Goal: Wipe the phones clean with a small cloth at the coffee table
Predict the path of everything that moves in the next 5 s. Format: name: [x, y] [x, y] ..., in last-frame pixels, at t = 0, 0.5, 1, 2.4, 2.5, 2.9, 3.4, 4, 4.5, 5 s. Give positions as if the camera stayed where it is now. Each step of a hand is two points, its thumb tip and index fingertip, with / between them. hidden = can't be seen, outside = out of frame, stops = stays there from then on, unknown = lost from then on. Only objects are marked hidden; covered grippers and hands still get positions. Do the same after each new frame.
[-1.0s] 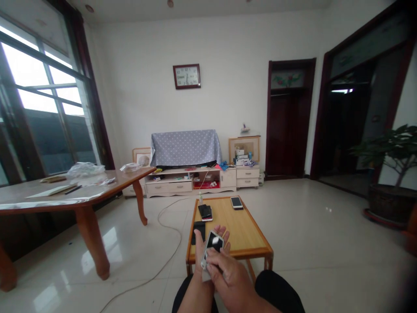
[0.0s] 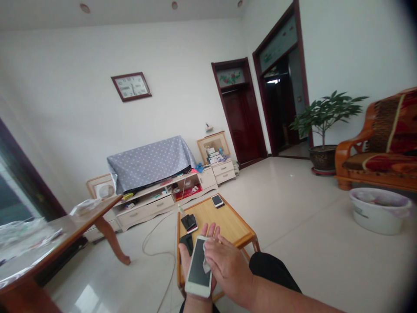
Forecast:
white smartphone: [201, 265] [196, 264] [201, 272] [198, 261] [199, 261] [200, 260] [201, 271] [194, 263] [198, 252] [205, 250]
small white cloth: [207, 263] [196, 272] hidden [189, 281] [189, 279] [189, 278] [199, 258] [193, 271] [204, 261] hidden
left hand: [184, 243]/[204, 224] [181, 243]/[202, 224] [186, 242]/[207, 226] [180, 245]/[201, 228] [180, 244]/[201, 228] [182, 241]/[203, 228] [184, 242]/[206, 227] [178, 244]/[199, 225] [185, 238]/[196, 230] [175, 241]/[188, 227]
right hand: [209, 261]/[200, 258] [201, 285]/[190, 283] unknown

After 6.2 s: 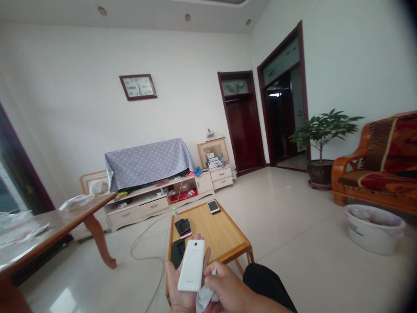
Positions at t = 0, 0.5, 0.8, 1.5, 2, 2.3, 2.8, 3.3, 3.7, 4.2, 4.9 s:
white smartphone: [192, 265] [197, 265] [199, 267] [195, 268] [197, 268] [194, 273] [194, 274] [198, 275] [196, 277] [197, 280] [191, 276]
small white cloth: [206, 294] [206, 262] [200, 265] [192, 276] [200, 255] [192, 271] [186, 285] [188, 272] [185, 274] [194, 250] [184, 277]
left hand: [170, 257]/[192, 237] [173, 255]/[198, 236] [174, 256]/[200, 237] [171, 256]/[195, 237] [173, 253]/[196, 235] [173, 255]/[195, 237] [173, 254]/[198, 235] [177, 251]/[203, 235] [176, 252]/[201, 236] [177, 252]/[202, 237] [170, 255]/[196, 234]
right hand: [201, 272]/[203, 276] [209, 265]/[204, 259] [207, 268]/[201, 269] [202, 301]/[191, 277] [203, 291]/[195, 265] outside/[189, 277] outside/[186, 285] outside/[189, 277] outside/[187, 277] [194, 300]/[191, 262] outside/[185, 278]

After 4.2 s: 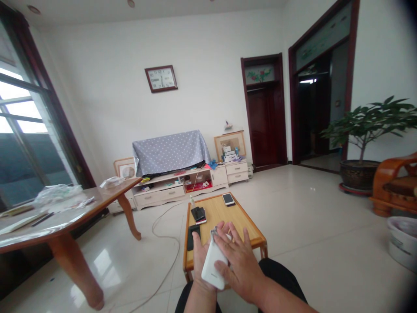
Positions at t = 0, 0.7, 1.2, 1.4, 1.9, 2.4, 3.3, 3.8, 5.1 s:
white smartphone: [216, 261] [210, 257] [210, 254] [206, 253] [210, 255] [212, 258] [209, 257] [208, 256] [203, 251]
small white cloth: [214, 234] [205, 256] [214, 235] [208, 259] [207, 261] [212, 236] [204, 257] [213, 234] [209, 264]
left hand: [198, 234]/[221, 224] [191, 235]/[215, 220] [190, 234]/[212, 218] [188, 234]/[209, 218] [190, 235]/[212, 220] [192, 233]/[215, 221] [189, 232]/[214, 220] [187, 232]/[212, 220] [182, 234]/[204, 220]
right hand: [214, 277]/[211, 244] [211, 296]/[206, 257] [216, 275]/[215, 242] [215, 304]/[210, 261] [215, 305]/[209, 265] [213, 279]/[210, 247] [208, 291]/[206, 253] [212, 271]/[211, 242] [212, 310]/[208, 267]

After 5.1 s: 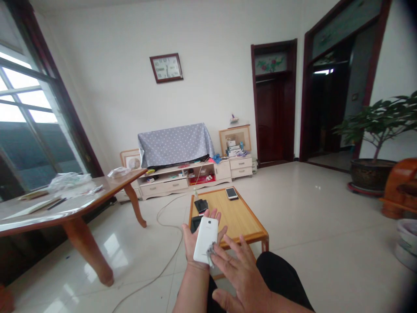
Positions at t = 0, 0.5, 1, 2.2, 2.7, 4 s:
white smartphone: [206, 240] [209, 242] [214, 247] [211, 242] [210, 235] [215, 222]
small white cloth: [212, 252] [209, 262] [209, 250] [213, 232] [210, 239] hidden
left hand: [186, 223]/[208, 210] [189, 225]/[211, 215] [192, 224]/[215, 216] [192, 223]/[212, 213] [193, 221]/[210, 214] [209, 210]/[216, 212]
right hand: [215, 294]/[211, 254] outside/[208, 266] [213, 290]/[209, 253] [216, 256]/[210, 238] [216, 247]/[210, 241] unknown

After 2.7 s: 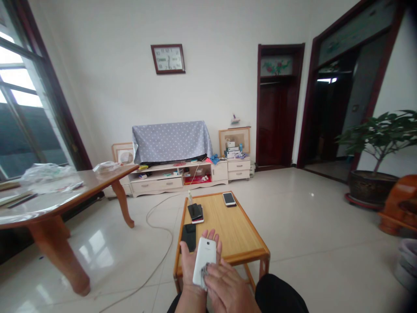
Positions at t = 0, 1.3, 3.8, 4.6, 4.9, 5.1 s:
white smartphone: [205, 262] [212, 252] [228, 197] stops
small white cloth: [206, 273] hidden [231, 201] [215, 225] [216, 225] [219, 225]
left hand: [185, 240]/[206, 230] [205, 223]/[213, 226] [212, 215]/[214, 221] [210, 222]/[212, 227] [216, 221]/[216, 226] [219, 219]/[220, 226]

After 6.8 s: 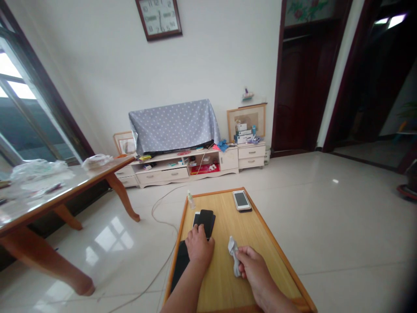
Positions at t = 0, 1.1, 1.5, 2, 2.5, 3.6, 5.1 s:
small white cloth: [234, 254] [227, 251] [221, 246] [191, 237] [187, 232] hidden [224, 249]
black smartphone: [206, 223] [212, 236] [212, 236] [214, 248] stops
left hand: [209, 239]/[203, 227] [212, 255]/[208, 240] [211, 246]/[206, 238] [191, 239]/[194, 236] [186, 233]/[189, 232] unknown
right hand: [236, 251]/[236, 256] [229, 247]/[228, 252] [223, 243]/[222, 249] [200, 222]/[200, 225] [184, 205]/[190, 199] [182, 211]/[183, 210] [227, 243]/[226, 244]

